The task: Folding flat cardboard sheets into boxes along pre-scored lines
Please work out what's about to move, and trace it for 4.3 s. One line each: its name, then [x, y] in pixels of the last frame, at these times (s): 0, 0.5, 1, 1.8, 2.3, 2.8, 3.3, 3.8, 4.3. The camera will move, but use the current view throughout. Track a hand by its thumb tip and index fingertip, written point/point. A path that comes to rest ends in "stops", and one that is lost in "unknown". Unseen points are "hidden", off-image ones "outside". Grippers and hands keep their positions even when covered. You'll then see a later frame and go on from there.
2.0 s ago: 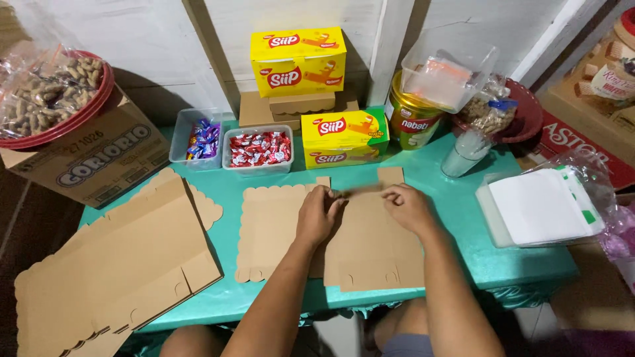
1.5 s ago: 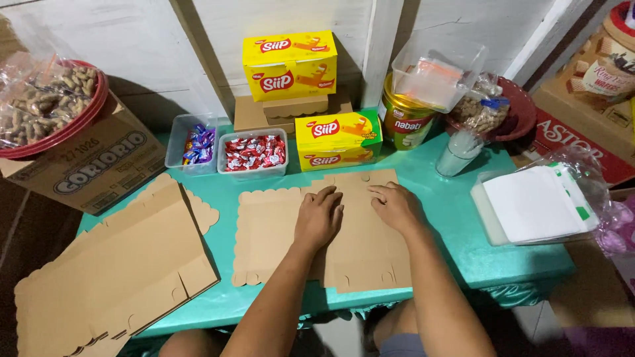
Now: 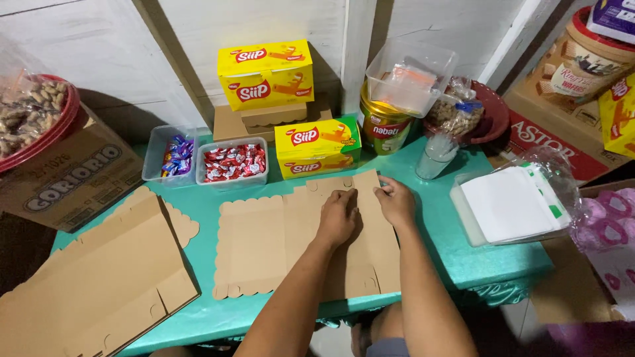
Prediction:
left hand: [354, 208]/[353, 190] [354, 208]/[352, 189] [354, 208]/[360, 194] [363, 216]/[359, 200] [363, 219]/[359, 201] [359, 214]/[361, 201] [362, 214]/[359, 197] [361, 216]/[359, 198] [334, 216]/[342, 203]
right hand: [376, 190]/[379, 178] [382, 194]/[380, 188] [386, 197]/[382, 191] [381, 205]/[380, 201] [363, 205]/[359, 202] [391, 198]/[389, 194] [380, 197]/[375, 190] [373, 204]/[369, 195] [355, 215]/[356, 195]

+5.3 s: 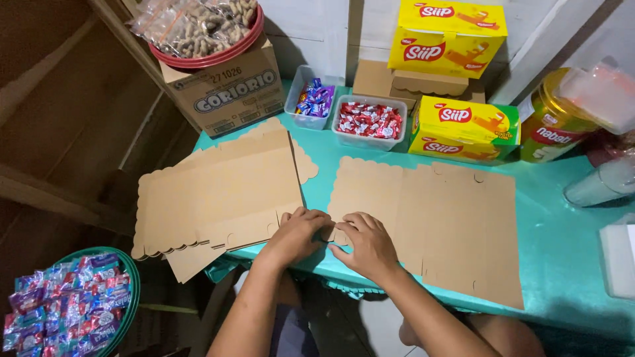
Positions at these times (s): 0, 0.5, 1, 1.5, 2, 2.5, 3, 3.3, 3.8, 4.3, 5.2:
left hand: [319, 248]/[327, 234] [328, 221]/[328, 222] [328, 210]/[331, 207] [327, 208]/[330, 207] [332, 226]/[337, 223] [336, 239]/[343, 225] [346, 251]/[348, 237] [348, 237]/[348, 233] [345, 220]/[344, 215] [342, 213]/[341, 210] [344, 210]/[345, 213]
right hand: [333, 245]/[338, 228] [340, 229]/[339, 223] [339, 217]/[339, 218] [336, 216]/[336, 217] [385, 253]/[384, 239] [392, 265]/[392, 240] [388, 260]/[389, 240] [392, 240]/[390, 236] [394, 236]/[395, 236] [364, 226]/[367, 227] [395, 240]/[395, 233]

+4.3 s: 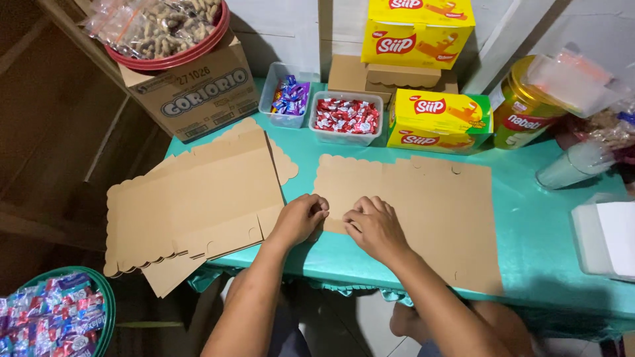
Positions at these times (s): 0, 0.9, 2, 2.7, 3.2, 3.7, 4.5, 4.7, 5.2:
left hand: [325, 214]/[323, 210] [326, 211]/[327, 213] [381, 261]/[395, 240] [382, 259]/[386, 248] [379, 232]/[379, 228] [373, 229]/[375, 227] [377, 228]/[376, 226] [378, 228]/[382, 225] [383, 246]/[384, 245]
right hand: [347, 225]/[350, 226] [379, 236]/[379, 230] [413, 250]/[408, 234] [402, 274]/[407, 247] [405, 234]/[406, 230] [404, 234]/[404, 235] [403, 232]/[404, 229] [407, 233]/[408, 226] [409, 260]/[406, 252]

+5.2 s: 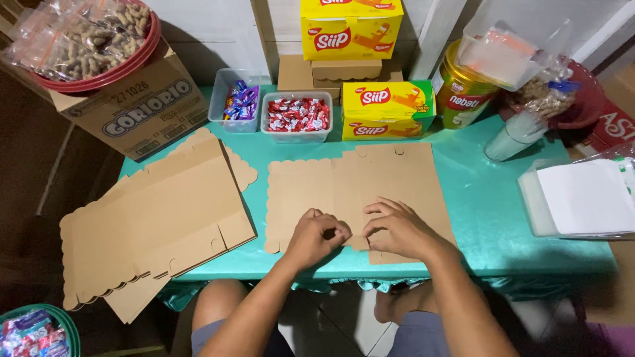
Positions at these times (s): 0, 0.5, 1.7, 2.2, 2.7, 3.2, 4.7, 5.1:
left hand: [345, 237]/[346, 237] [360, 250]/[368, 242] [364, 221]/[362, 208] [362, 221]/[364, 216] [360, 219]/[363, 215] [362, 217]/[358, 206] [400, 256]/[403, 247] [436, 270]/[434, 232]
right hand: [371, 247]/[368, 240] [415, 262]/[414, 238] [423, 220]/[425, 220] [418, 221]/[421, 222] [374, 221]/[378, 224] [412, 226]/[412, 214] [453, 259]/[444, 245] [454, 265]/[448, 239]

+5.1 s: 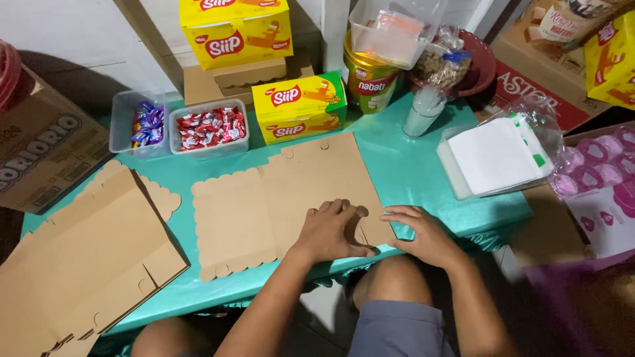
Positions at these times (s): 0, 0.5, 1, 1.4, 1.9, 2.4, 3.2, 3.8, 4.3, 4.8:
left hand: [369, 255]/[364, 218] [367, 216]/[362, 215] [359, 212]/[355, 194] [353, 211]/[355, 198] [351, 210]/[348, 191] [357, 216]/[361, 214] [359, 227]/[360, 220] [244, 232]/[243, 214] [217, 237]/[197, 233] [211, 228]/[204, 222]
right hand: [391, 244]/[381, 221] [381, 206]/[381, 203] [380, 203]/[382, 200] [370, 201]/[370, 204] [368, 197]/[367, 190] [387, 210]/[382, 205] [383, 220]/[379, 215] [339, 217]/[334, 209] [253, 247]/[247, 224] [254, 248]/[248, 226]

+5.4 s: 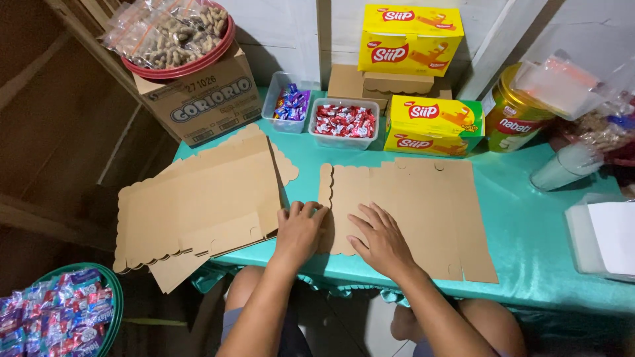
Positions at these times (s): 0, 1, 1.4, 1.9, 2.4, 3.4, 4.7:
scalloped brown cardboard box blank: [399, 217] [396, 214] [397, 212] [397, 216] [400, 219] [376, 215] [395, 217]
left hand: [320, 231]/[325, 211] [319, 242]/[312, 204] [319, 241]/[312, 205] [320, 242]/[314, 205] [329, 222]/[316, 206] [293, 200]/[295, 199] [345, 249]/[344, 210]
right hand: [350, 238]/[349, 217] [324, 226]/[326, 225] [327, 181]/[328, 178] [327, 199]/[330, 197] [358, 242]/[355, 234] [367, 244]/[362, 222] [350, 249]/[351, 245]

